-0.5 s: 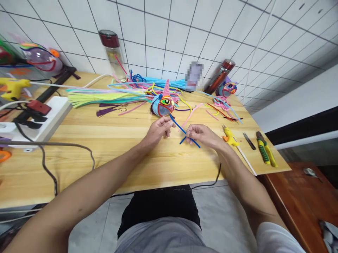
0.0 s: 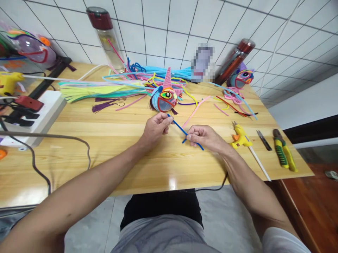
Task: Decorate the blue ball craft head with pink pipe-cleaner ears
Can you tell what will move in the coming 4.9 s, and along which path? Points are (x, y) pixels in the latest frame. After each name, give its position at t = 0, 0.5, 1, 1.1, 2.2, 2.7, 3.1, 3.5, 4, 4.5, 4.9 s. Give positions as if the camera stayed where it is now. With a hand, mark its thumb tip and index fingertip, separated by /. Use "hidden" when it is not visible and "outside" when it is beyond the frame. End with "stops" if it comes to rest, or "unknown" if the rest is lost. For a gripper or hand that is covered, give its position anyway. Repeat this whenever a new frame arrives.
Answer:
left hand: (177, 117)/(170, 122) (170, 114)/(166, 120) (171, 112)/(170, 117) (174, 115)/(169, 122) (174, 116)/(171, 115) (176, 116)/(168, 118) (174, 117)/(172, 115) (176, 117)/(170, 117) (175, 117)/(167, 117) (174, 116)/(166, 115) (175, 120)/(171, 116)
right hand: (184, 138)/(190, 142) (187, 142)/(187, 143) (186, 139)/(188, 143) (186, 139)/(189, 143) (186, 140)/(186, 143) (187, 140)/(187, 144) (192, 140)/(190, 143) (191, 140)/(189, 143) (189, 141)/(187, 145) (186, 141)/(187, 144) (185, 138)/(187, 142)

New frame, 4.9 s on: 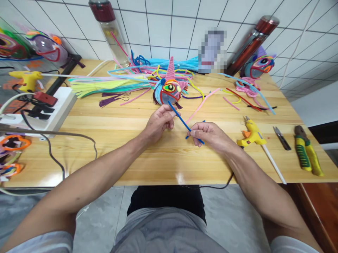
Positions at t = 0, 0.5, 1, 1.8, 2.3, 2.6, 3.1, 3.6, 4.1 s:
long dark blue pipe cleaner: (185, 124) (182, 121) (184, 120) (186, 119) (185, 121) (186, 120) (185, 118) (182, 117) (174, 116)
left hand: (177, 114)/(173, 110) (178, 111)/(174, 116) (173, 107)/(175, 112) (173, 101)/(175, 117) (177, 104)/(174, 118) (176, 102)/(173, 118) (175, 102)/(172, 115) (178, 111)/(175, 117) (183, 116)/(180, 121)
right hand: (188, 133)/(190, 138) (190, 131)/(192, 134) (190, 127)/(191, 129) (194, 125)/(194, 129) (194, 125)/(194, 130) (194, 125)/(194, 129) (193, 125)/(194, 129) (191, 126)/(194, 130) (190, 126)/(190, 125)

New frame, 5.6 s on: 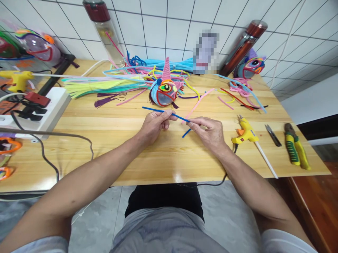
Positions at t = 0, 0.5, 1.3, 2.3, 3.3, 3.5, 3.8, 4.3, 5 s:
long dark blue pipe cleaner: (168, 113) (169, 113) (175, 120) (186, 112) (181, 121) stops
left hand: (175, 110)/(174, 116) (174, 109)/(172, 117) (182, 116)/(177, 124) (183, 129)/(182, 133) (180, 122)/(175, 124) (178, 123)/(176, 124) (180, 123)/(176, 123) stops
right hand: (188, 123)/(185, 123) (189, 124)/(189, 125) (196, 121)/(188, 118) (183, 118)/(183, 117) (186, 120)/(183, 122) stops

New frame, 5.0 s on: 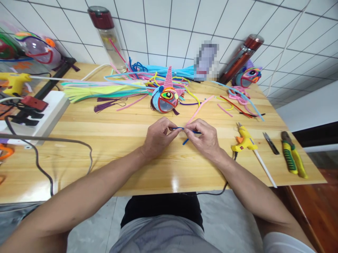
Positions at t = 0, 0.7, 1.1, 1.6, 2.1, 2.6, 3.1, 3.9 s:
left hand: (181, 128)/(175, 130) (178, 125)/(176, 128) (178, 127)/(176, 122) (181, 128)/(175, 128) (182, 128)/(175, 129) (181, 126)/(175, 129) (180, 127)/(175, 129) (168, 114)/(153, 91)

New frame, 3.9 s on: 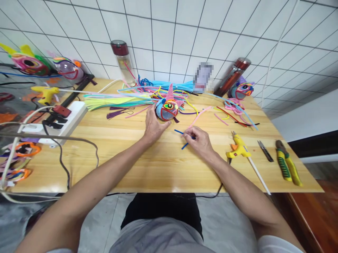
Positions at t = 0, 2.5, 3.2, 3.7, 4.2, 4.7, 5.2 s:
blue ball craft head with pink ears: (167, 109) hidden hidden hidden hidden (163, 105) (160, 106)

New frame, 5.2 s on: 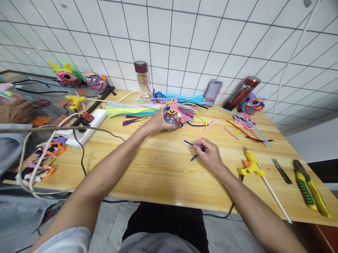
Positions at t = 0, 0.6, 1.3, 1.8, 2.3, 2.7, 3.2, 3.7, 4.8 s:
blue ball craft head with pink ears: (172, 117) (134, 93) (90, 66) (73, 62) (68, 62) (66, 62) (63, 54) (71, 53) (151, 80)

